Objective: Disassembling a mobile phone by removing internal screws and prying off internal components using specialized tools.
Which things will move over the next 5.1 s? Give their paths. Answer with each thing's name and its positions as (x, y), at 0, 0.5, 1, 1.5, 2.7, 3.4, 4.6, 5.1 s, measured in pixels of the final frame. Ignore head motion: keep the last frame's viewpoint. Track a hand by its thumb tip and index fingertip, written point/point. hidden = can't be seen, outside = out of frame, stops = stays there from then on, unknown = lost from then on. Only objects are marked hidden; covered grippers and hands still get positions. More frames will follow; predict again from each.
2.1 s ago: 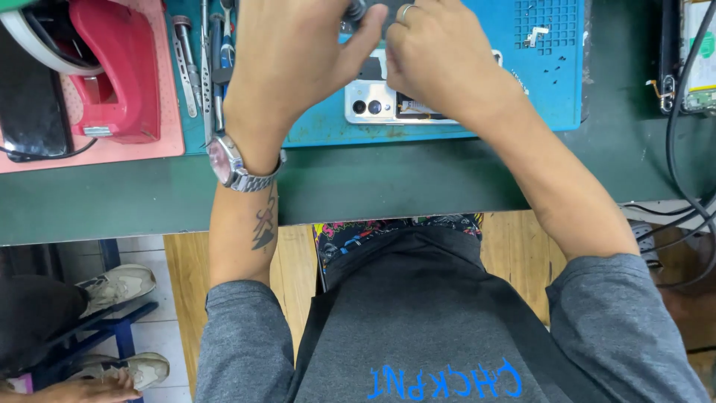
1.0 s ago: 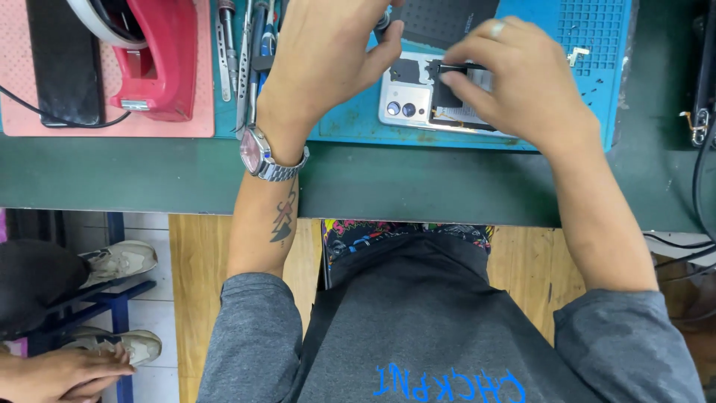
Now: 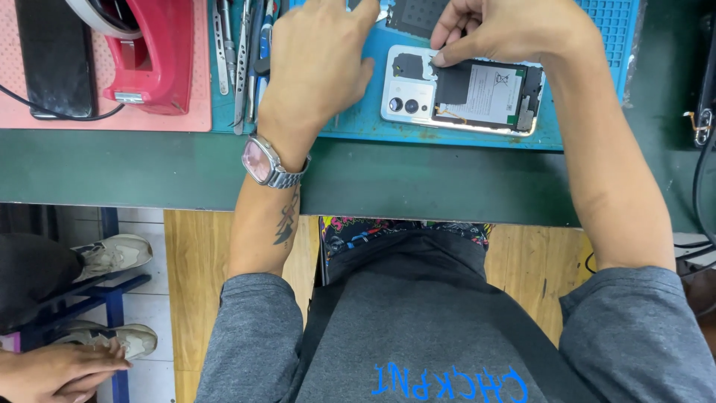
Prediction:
left hand: (362, 52)/(363, 21) (358, 53)/(365, 74) (358, 48)/(365, 70) (356, 53)/(364, 76) (357, 49)/(365, 70) (359, 48)/(355, 25) unknown
right hand: (438, 59)/(437, 51) (433, 56)/(438, 51) (424, 56)/(435, 50) (438, 54)/(433, 46) (420, 51)/(422, 44) (402, 46)/(404, 41) (395, 51)/(405, 55) (399, 48)/(420, 50)

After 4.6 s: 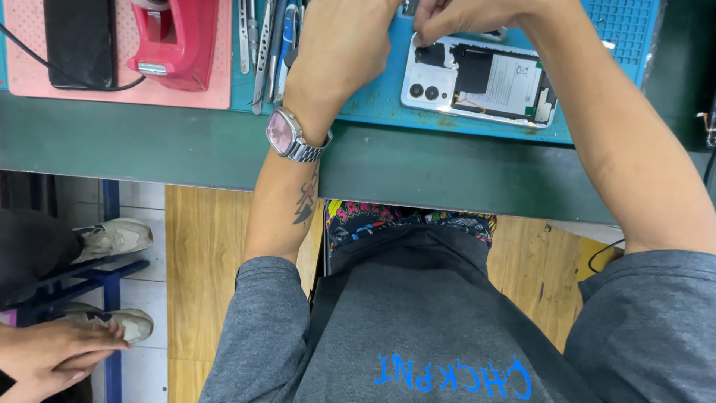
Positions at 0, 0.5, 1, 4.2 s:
right hand: (415, 40)/(424, 44) (419, 38)/(440, 40) (412, 38)/(454, 31) unknown

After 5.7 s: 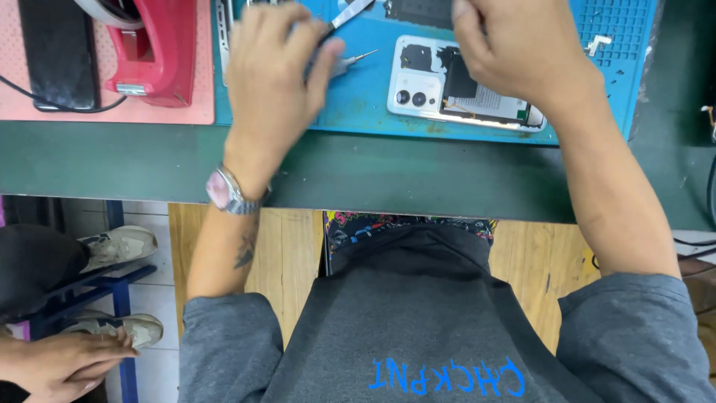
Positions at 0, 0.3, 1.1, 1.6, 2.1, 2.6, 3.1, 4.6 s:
light blue phone with exposed battery: (467, 87) (463, 77) (477, 66) (488, 58) (463, 75) (474, 115) (441, 98) (441, 88)
black-handled metal pry tool: (330, 29) (327, 20) (339, 39) (391, 31) (394, 68) (397, 107) (354, 82) (467, 80)
left hand: (337, 36)/(316, 33) (324, 21)/(306, 29) (362, 40)/(361, 6) (428, 55)/(430, 19) (341, 27)/outside (439, 99)/(417, 101) (391, 71)/(447, 28) (557, 104)/(549, 101)
right hand: (474, 3)/(486, 24) (433, 130)/(442, 40) unknown

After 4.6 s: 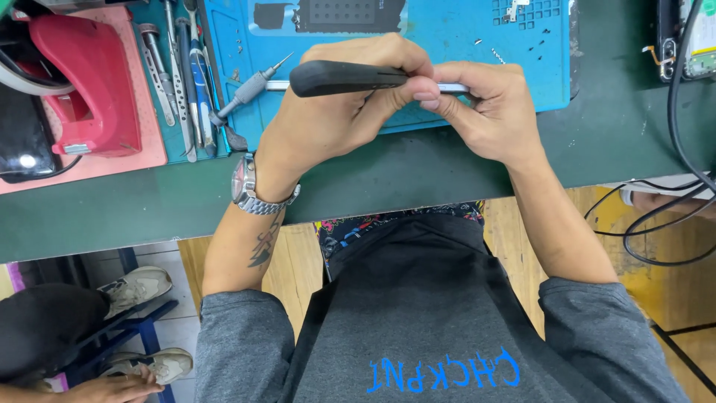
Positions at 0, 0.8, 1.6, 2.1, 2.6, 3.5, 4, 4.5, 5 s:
light blue phone with exposed battery: (364, 87) (390, 88) (410, 86) (498, 157) (459, 152) (446, 137) (444, 144) (458, 136) (458, 130)
black-handled metal pry tool: (375, 77) (416, 28) (411, 54) (409, 64) (374, 75) stops
small SIM card tray: hidden hidden hidden hidden hidden hidden hidden (410, 91) (396, 77)
left hand: (425, 90)/(429, 87) (442, 28)/(426, 27) unknown
right hand: (423, 95)/(420, 80) (421, 99)/(417, 76) (453, 85)/(453, 75) (506, 113)/(505, 91) (436, 106)/(444, 102) (419, 99)/(421, 86) (418, 107)/(418, 93) (432, 94)/(430, 82) (432, 85)/(436, 75)

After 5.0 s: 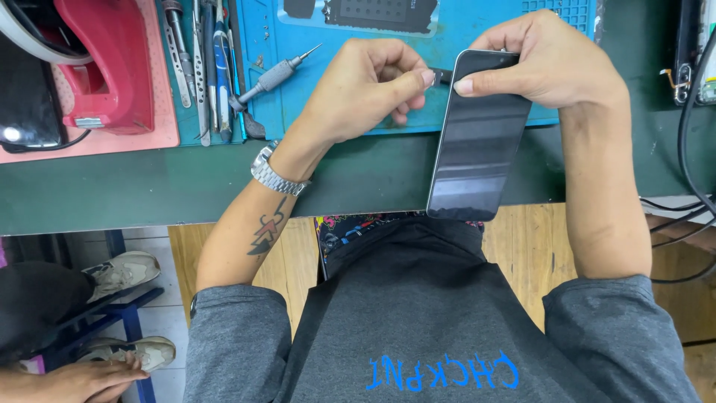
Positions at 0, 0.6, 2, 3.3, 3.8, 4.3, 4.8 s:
light blue phone with exposed battery: (480, 135) (494, 135) (644, 116) (639, 193) (657, 162) (477, 45) (431, 13)
black-handled metal pry tool: (442, 76) (442, 76) (442, 76) (442, 76) (442, 76) (359, 20) (274, 31)
small SIM card tray: (430, 77) hidden hidden hidden (549, 14) stops
left hand: (433, 73)/(425, 87) (256, 3)/outside outside (516, 51)/(523, 61) (493, 139)/(512, 129) (322, 46)/(338, 20) (315, 66)/(306, 21)
right hand: (459, 89)/(463, 79) (491, 87)/(497, 79) (681, 140)/(653, 46) (701, 214)/(632, 127) outside/(645, 97) (475, 62)/(442, 84) outside

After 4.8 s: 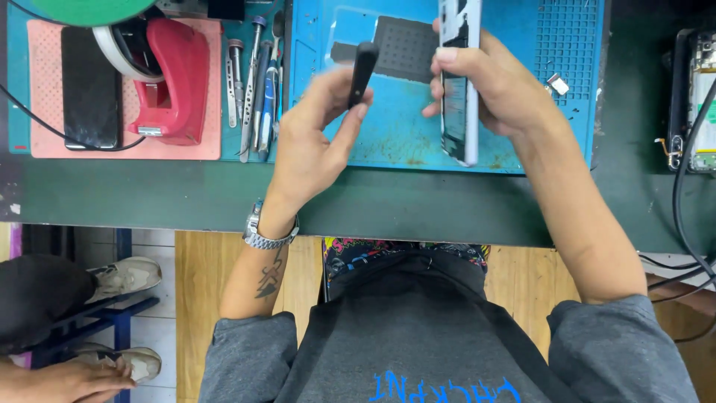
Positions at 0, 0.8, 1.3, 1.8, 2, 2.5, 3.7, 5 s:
light blue phone with exposed battery: (460, 73) (466, 114) (464, 110) (460, 124) (480, 120) (494, 156) (453, 130) (453, 130)
black-handled metal pry tool: (359, 84) (410, 137) (395, 181) (388, 217) (380, 182) (367, 116) (370, 154) (376, 152)
left hand: (362, 106)/(361, 71) (443, 109)/(445, 97) (410, 129)/(437, 134) (422, 193)/(410, 204) (400, 205)/(405, 179) (361, 111)/(366, 110) (385, 146)/(386, 134) (393, 151)/(394, 139)
right hand: (437, 56)/(429, 30) (495, 139)/(501, 154) (455, 118)/(474, 93) (537, 104)/(487, 76) (498, 107)/(503, 75) (512, 142)/(507, 96) (431, 124)/(409, 77) (425, 124)/(417, 90)

